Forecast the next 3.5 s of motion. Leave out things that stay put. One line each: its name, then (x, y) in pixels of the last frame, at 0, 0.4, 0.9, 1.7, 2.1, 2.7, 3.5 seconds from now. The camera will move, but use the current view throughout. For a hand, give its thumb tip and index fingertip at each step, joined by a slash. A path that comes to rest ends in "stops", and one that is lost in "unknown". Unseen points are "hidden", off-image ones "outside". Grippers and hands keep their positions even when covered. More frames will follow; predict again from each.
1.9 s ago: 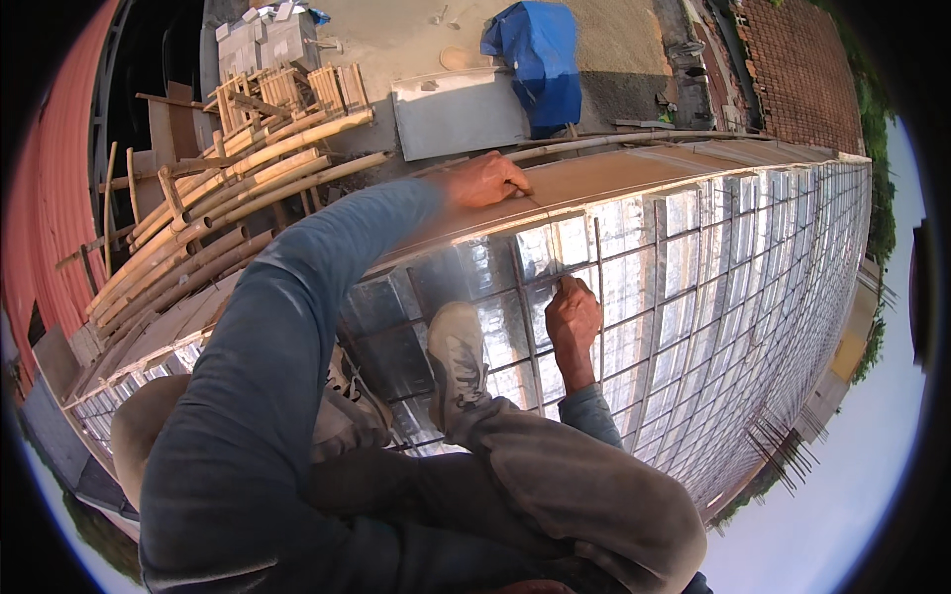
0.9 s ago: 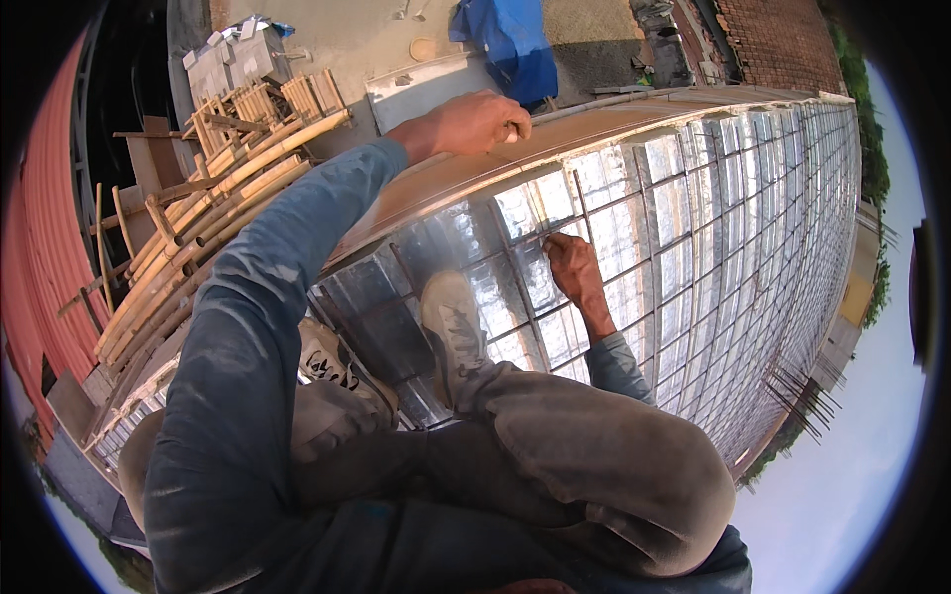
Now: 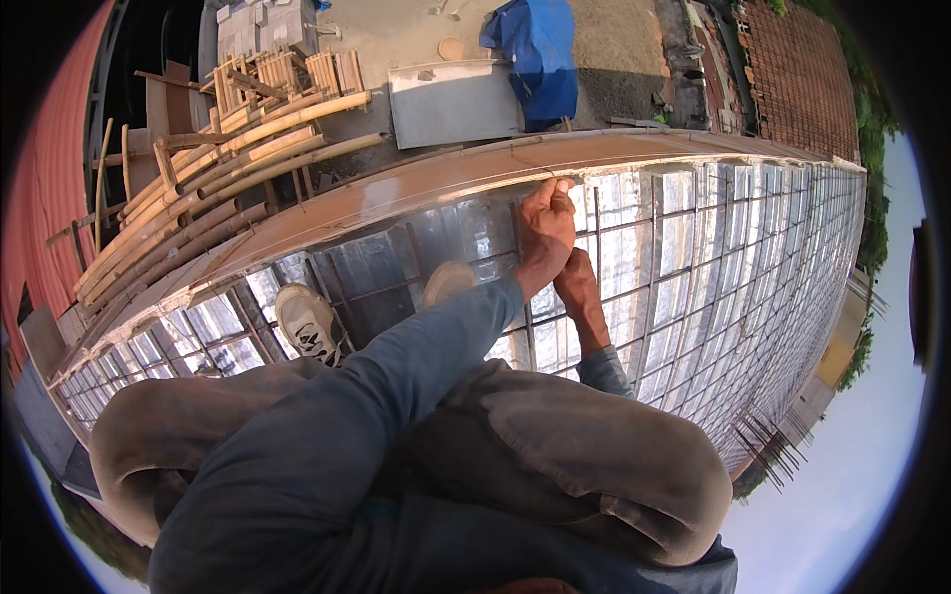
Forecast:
thin pale string: (574, 190) (579, 197) (567, 227) (555, 230) stops
left hand: (563, 182)/(571, 187) (573, 182)/(581, 197) (571, 188)/(575, 207) (548, 242)/(549, 234) (552, 245)/(546, 237) (553, 242)/(550, 239) (550, 245)/(541, 222)
right hand: (551, 253)/(551, 262) (555, 255)/(548, 257) (562, 259)/(553, 256) (563, 243)/(560, 249) (560, 231)/(562, 243) (557, 237)/(556, 241) (561, 226)/(558, 226)

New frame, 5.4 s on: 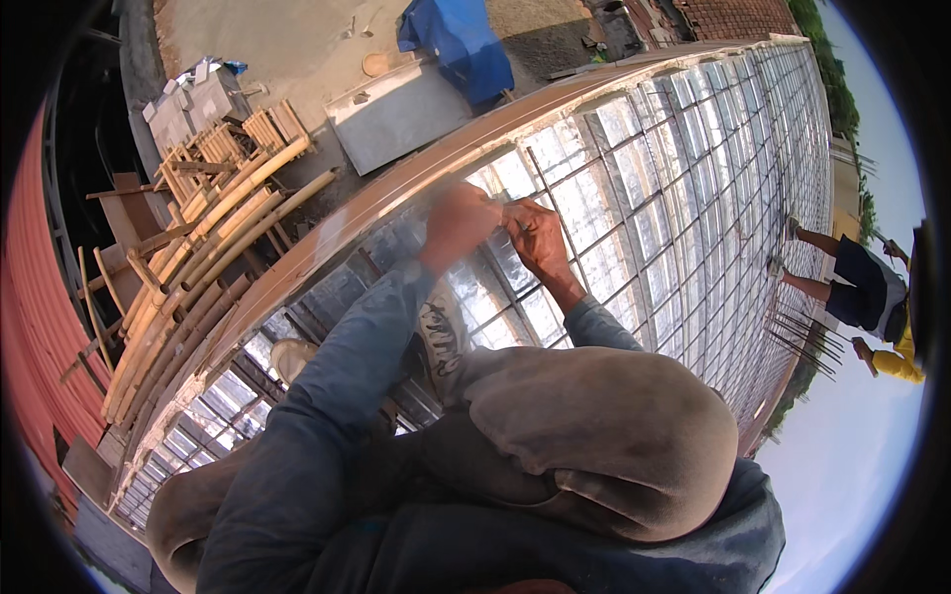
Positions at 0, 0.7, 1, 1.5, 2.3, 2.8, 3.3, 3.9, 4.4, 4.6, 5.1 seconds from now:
thin pale string: (501, 211) (493, 197) (486, 199) (488, 197) (487, 190) (484, 191) (486, 191) (489, 197) (488, 190) (490, 190) (502, 186)
left hand: (495, 214)/(486, 208) (487, 201)/(495, 193) (483, 201)/(491, 188) (487, 208)/(481, 208) (477, 194)/(481, 190) (483, 193)/(487, 191) (481, 189)/(485, 179) (480, 197)/(481, 179) (476, 181)/(475, 167) (481, 180)/(482, 178) (491, 181)/(494, 179)
right hand: (503, 220)/(498, 212) (505, 199)/(503, 196) (496, 211)/(494, 200) (494, 210)/(498, 202) (494, 199)/(492, 202) (498, 195)/(498, 191) (490, 203)/(491, 195) (491, 208)/(496, 194) (501, 193)/(497, 193) stops

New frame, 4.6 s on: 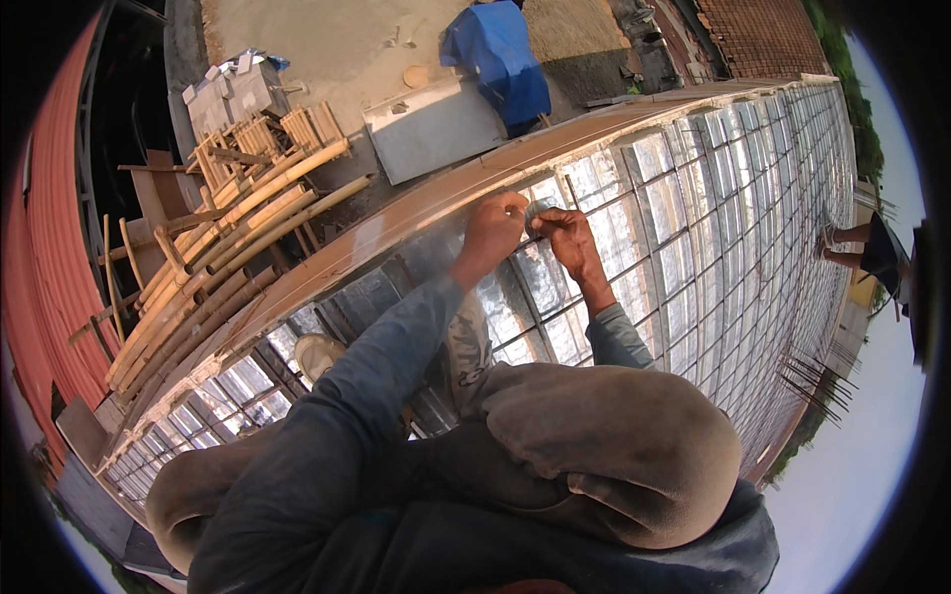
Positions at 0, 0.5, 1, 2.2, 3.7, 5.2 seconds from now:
bundle of tie wire: hidden hidden hidden hidden (239, 451) (371, 495)
thin pale string: (528, 218) (540, 215) (587, 161) hidden hidden hidden
left hand: (520, 208)/(521, 205) (530, 210)/(533, 207) (449, 247)/(458, 223) (305, 455)/(294, 468) (235, 446)/(231, 449) (363, 501)/(369, 498)
right hand: (536, 222)/(531, 223) (537, 219)/(534, 222) (578, 161)/(576, 167) (443, 201)/(455, 196) (367, 213)/(363, 212) (242, 427)/(239, 422)

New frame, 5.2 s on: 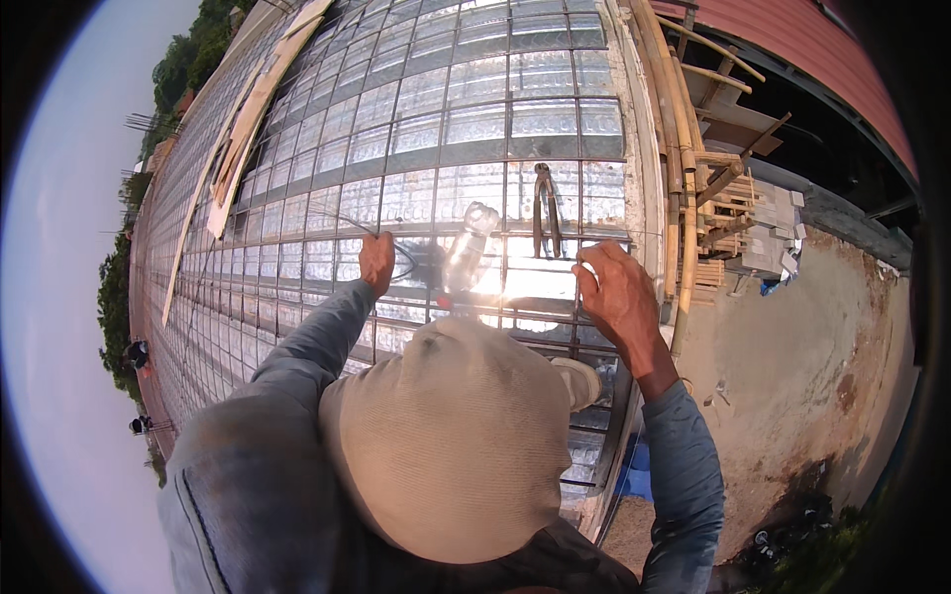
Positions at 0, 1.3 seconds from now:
dark metal pincers: (545, 208) (594, 521)
right hand: (578, 270)/(581, 260) (578, 560)/(612, 505)

